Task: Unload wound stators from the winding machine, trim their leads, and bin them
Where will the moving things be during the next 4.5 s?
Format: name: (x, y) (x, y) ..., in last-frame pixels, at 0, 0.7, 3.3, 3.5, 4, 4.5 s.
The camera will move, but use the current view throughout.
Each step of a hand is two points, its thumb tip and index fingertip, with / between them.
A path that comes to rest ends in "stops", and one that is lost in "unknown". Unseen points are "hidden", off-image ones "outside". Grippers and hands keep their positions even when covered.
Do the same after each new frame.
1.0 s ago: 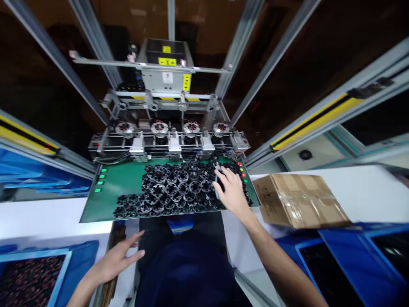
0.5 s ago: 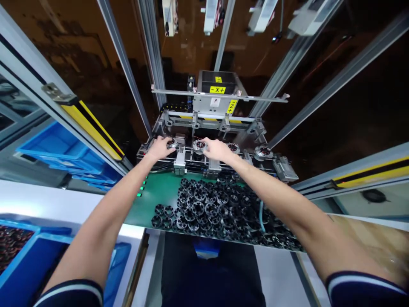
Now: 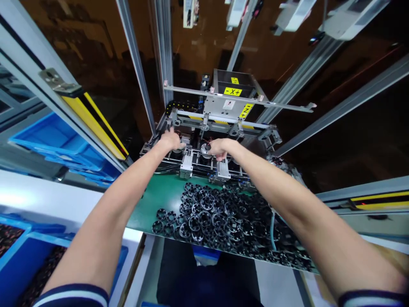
copper-wound stator: (177, 141) (133, 214) hidden hidden hidden hidden
copper-wound stator: (208, 148) (144, 210) (153, 202) stops
copper-wound stator: (243, 154) (243, 154) hidden (160, 185) stops
copper-wound stator: (275, 160) (275, 160) (250, 224) (181, 191) (171, 185) (171, 185)
left hand: (187, 145)/(175, 140) (134, 221)/(137, 211) unknown
right hand: (205, 156)/(211, 156) (143, 220)/(145, 209) (259, 240)/(255, 240) (188, 201)/(189, 199) (174, 213)/(171, 214) (166, 209)/(168, 207)

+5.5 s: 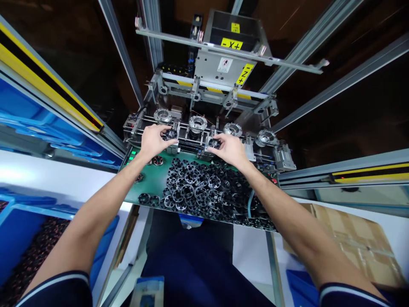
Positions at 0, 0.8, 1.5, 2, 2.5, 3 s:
unwound black and silver stator core: (169, 135) (195, 185) (194, 185) (188, 173) (180, 140) (177, 129)
unwound black and silver stator core: (215, 144) (236, 185) (224, 197) (219, 184) (229, 147) (218, 141)
left hand: (178, 141)/(170, 129) (203, 193)/(202, 166) (200, 192)/(200, 173) (198, 179)/(195, 167) (190, 147)/(183, 134) (189, 133)/(179, 125)
right hand: (209, 148)/(213, 140) (243, 197)/(226, 164) (229, 204)/(221, 181) (221, 187)/(217, 172) (222, 156)/(227, 140) (214, 143)/(218, 134)

